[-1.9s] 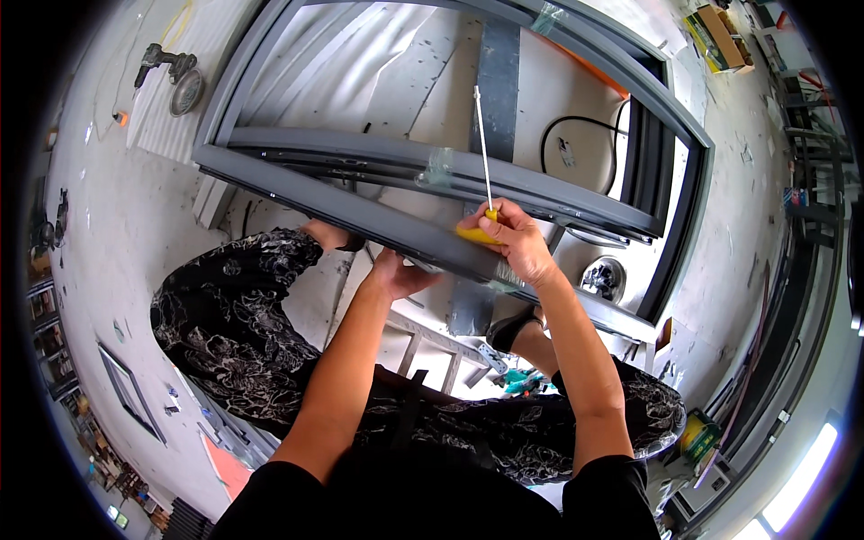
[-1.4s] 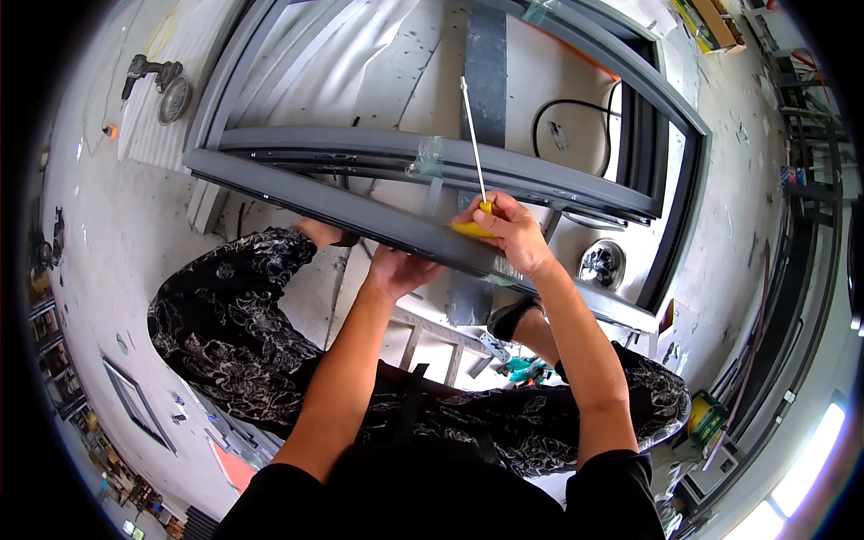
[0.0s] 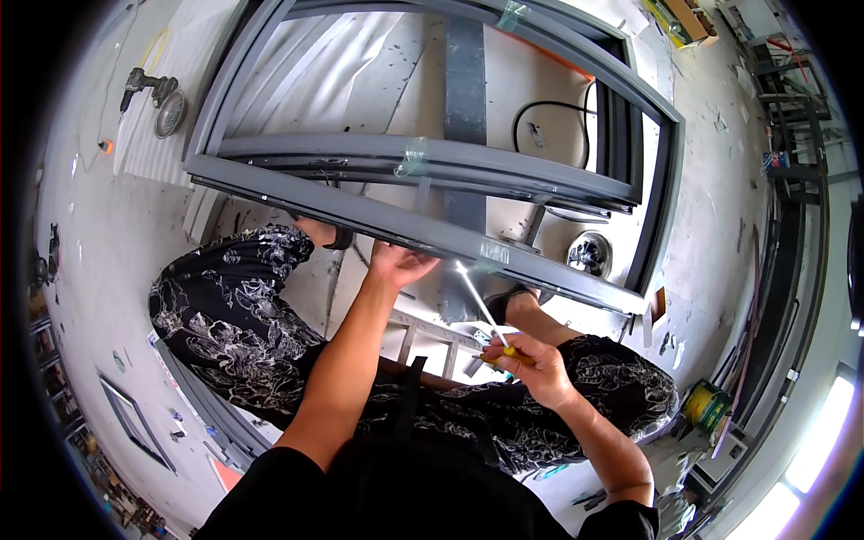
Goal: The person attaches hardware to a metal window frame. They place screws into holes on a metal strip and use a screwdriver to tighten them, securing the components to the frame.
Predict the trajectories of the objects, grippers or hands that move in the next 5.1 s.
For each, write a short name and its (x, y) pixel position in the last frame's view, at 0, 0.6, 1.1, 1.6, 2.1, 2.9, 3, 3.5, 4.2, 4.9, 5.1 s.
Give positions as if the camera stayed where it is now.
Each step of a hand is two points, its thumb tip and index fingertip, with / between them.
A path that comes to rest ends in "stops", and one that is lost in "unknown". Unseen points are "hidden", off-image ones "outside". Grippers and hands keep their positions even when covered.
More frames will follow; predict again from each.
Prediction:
yellow T-handle screwdriver: (505, 346) (505, 338) (499, 328) (503, 326) (504, 324) (486, 285) (477, 322) (456, 292) (449, 279) (459, 285) (466, 292)
right hand: (500, 362)/(494, 342) (506, 352)/(508, 335) (506, 348)/(509, 328) (505, 343)/(509, 324) (503, 336)/(507, 320) (496, 298)/(508, 291) (466, 287)/(479, 276) (457, 280)/(461, 281) (467, 301)/(471, 275) (476, 300)/(465, 259) (472, 308)/(474, 258)

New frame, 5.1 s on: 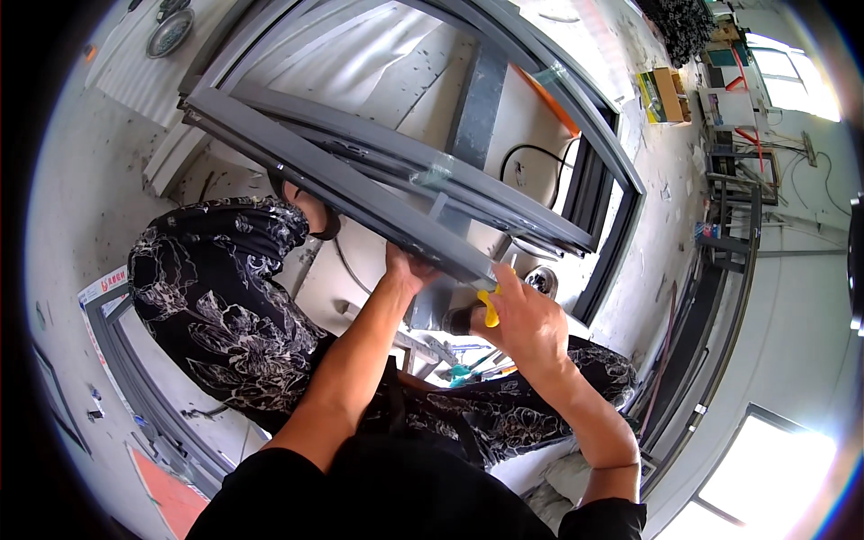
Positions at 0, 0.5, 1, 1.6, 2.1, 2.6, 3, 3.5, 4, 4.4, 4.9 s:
yellow T-handle screwdriver: (487, 302) (494, 283) (494, 291) (492, 281) (484, 296) (483, 302) (501, 282) (505, 284) (481, 325) (473, 327) (492, 290)
right hand: (487, 317)/(503, 275) (499, 313)/(505, 274) (495, 313)/(501, 275) (497, 310)/(504, 270) (497, 312)/(502, 281) (498, 315)/(495, 276) (503, 301)/(513, 272) (502, 322)/(498, 279) (497, 315)/(494, 303) (490, 311)/(487, 301) (481, 295)/(486, 298)

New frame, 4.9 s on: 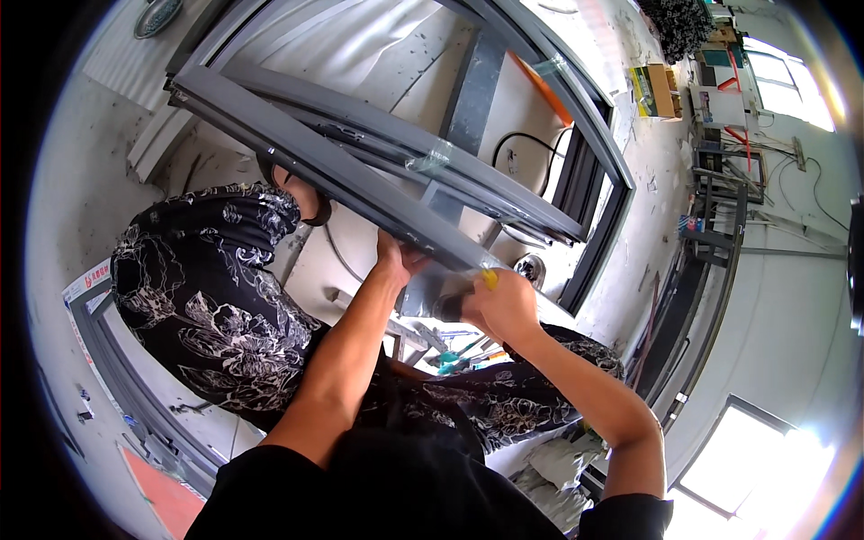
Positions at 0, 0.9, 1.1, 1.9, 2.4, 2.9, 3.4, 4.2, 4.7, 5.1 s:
right hand: (477, 285)/(481, 288) (503, 263)/(512, 239) (510, 262)/(510, 240) (496, 302)/(501, 261) (489, 305)/(506, 258) (506, 296)/(506, 262) (511, 292)/(511, 256) (494, 302)/(509, 261) (505, 292)/(509, 259) (495, 297)/(505, 260)

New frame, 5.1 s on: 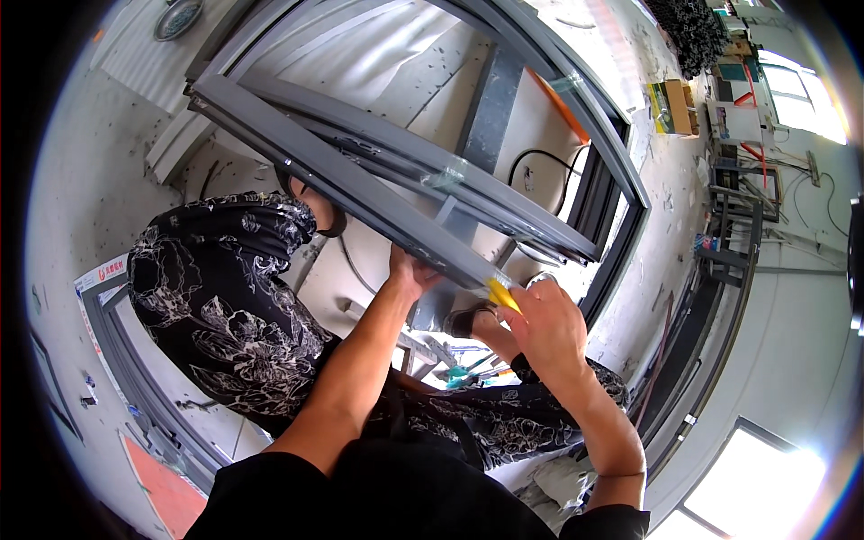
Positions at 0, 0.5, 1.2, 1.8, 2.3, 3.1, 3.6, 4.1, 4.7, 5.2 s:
yellow T-handle screwdriver: (501, 293) (500, 292) (502, 288) (496, 312) (494, 300) (514, 302) (500, 314) (502, 298) (504, 292) (578, 320)
right hand: (504, 316)/(515, 279) (511, 311)/(516, 278) (503, 315)/(514, 286) (509, 308)/(517, 291) (501, 329)/(514, 318) (529, 292)/(523, 277) (504, 332)/(510, 288) (515, 315)/(508, 279) (485, 288)/(494, 294) (555, 317)/(543, 305)

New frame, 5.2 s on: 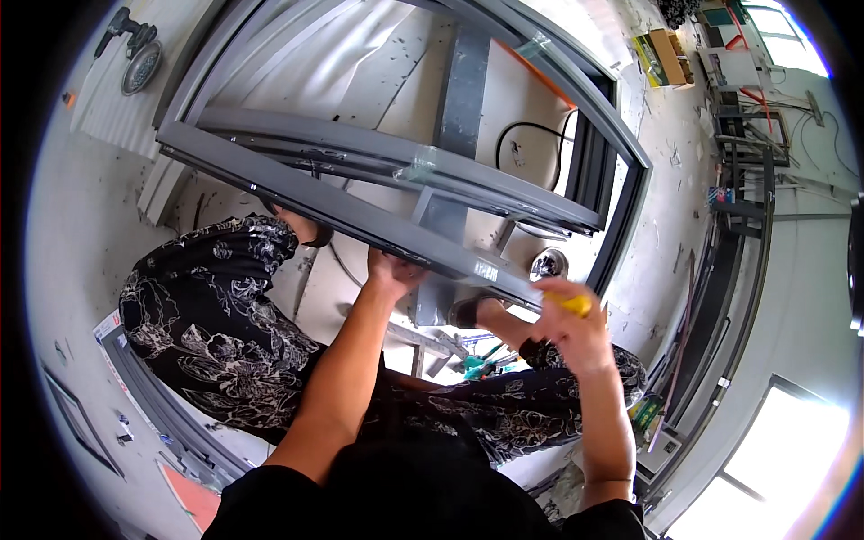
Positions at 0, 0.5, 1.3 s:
yellow T-handle screwdriver: (572, 304) (463, 264) (467, 275)
left hand: (386, 230)/(409, 239) (368, 234)/(388, 241) (365, 210)/(372, 217)
right hand: (545, 302)/(533, 290) (455, 268)/(461, 247) (454, 279)/(465, 260)

